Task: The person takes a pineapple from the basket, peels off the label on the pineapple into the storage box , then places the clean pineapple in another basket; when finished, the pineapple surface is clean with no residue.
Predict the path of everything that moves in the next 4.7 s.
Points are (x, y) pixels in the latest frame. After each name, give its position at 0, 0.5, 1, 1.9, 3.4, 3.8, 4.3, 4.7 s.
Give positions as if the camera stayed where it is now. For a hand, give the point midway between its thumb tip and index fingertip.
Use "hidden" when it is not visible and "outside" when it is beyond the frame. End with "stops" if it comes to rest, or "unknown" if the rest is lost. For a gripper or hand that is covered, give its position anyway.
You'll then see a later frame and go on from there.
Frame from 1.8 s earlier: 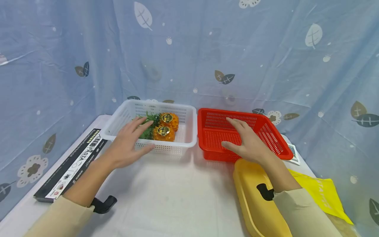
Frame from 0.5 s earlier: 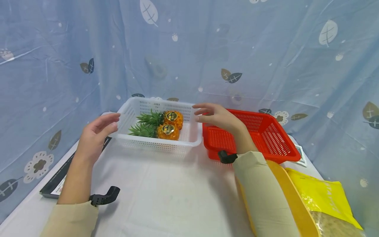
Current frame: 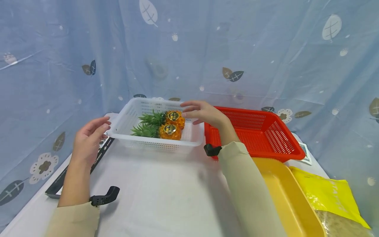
left hand: (108, 121) (107, 125) (113, 129) stops
right hand: (181, 110) (176, 109) (175, 117) (172, 128) stops

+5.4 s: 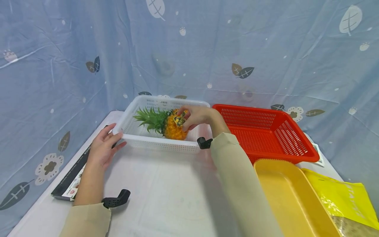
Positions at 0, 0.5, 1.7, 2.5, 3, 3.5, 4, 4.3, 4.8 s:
small pineapple with green crown: (170, 126) (172, 123) (187, 130) (196, 158) (200, 169) (202, 179) (203, 185) stops
round black and gold label: (179, 120) (185, 118) (203, 124) (212, 153) (217, 164) (216, 172) (215, 179) stops
right hand: (180, 124) (185, 120) (204, 127) (213, 154) (217, 165) (217, 174) (217, 181) stops

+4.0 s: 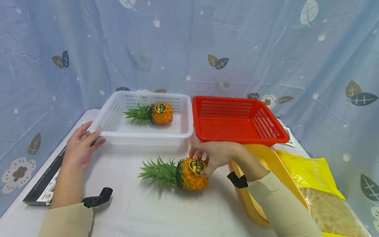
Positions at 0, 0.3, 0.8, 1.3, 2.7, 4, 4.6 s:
left hand: (97, 126) (97, 126) (94, 125) (90, 111) (185, 165) (186, 172) (186, 172)

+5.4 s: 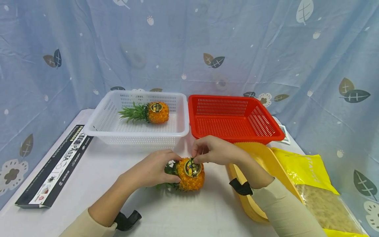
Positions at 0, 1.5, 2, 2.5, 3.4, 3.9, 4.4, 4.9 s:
round black and gold label: (192, 169) (222, 159) (236, 152) (245, 157) (241, 165) (240, 167) stops
right hand: (196, 162) (225, 153) (240, 148) (248, 154) (243, 162) stops

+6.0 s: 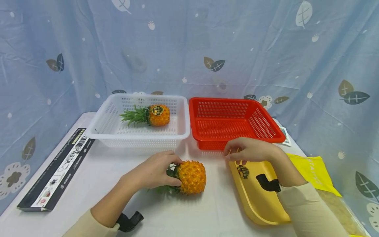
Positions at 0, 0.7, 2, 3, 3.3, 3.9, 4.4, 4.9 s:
small pineapple with green crown: (184, 177) (184, 177) (184, 177) (183, 174) (185, 171) (198, 158) (214, 136) (224, 119)
left hand: (183, 175) (182, 176) (182, 176) (182, 172) (183, 168) (171, 150) (147, 136) (135, 132)
right hand: (228, 161) (205, 159) (192, 175) (193, 171) (195, 168) (210, 152) (227, 131) (238, 113)

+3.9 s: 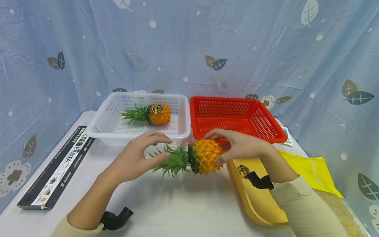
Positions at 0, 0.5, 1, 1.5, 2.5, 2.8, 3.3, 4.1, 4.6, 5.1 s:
small pineapple with green crown: (198, 157) (215, 136) (225, 118) (227, 108) (232, 109) (233, 111) (232, 115) (231, 118) stops
left hand: (171, 150) (146, 135) (135, 131) (117, 125) (85, 121) (85, 125) (89, 127) stops
right hand: (211, 152) (228, 131) (240, 113) (240, 103) (244, 105) (245, 107) (243, 110) (241, 113) (242, 111) (243, 101)

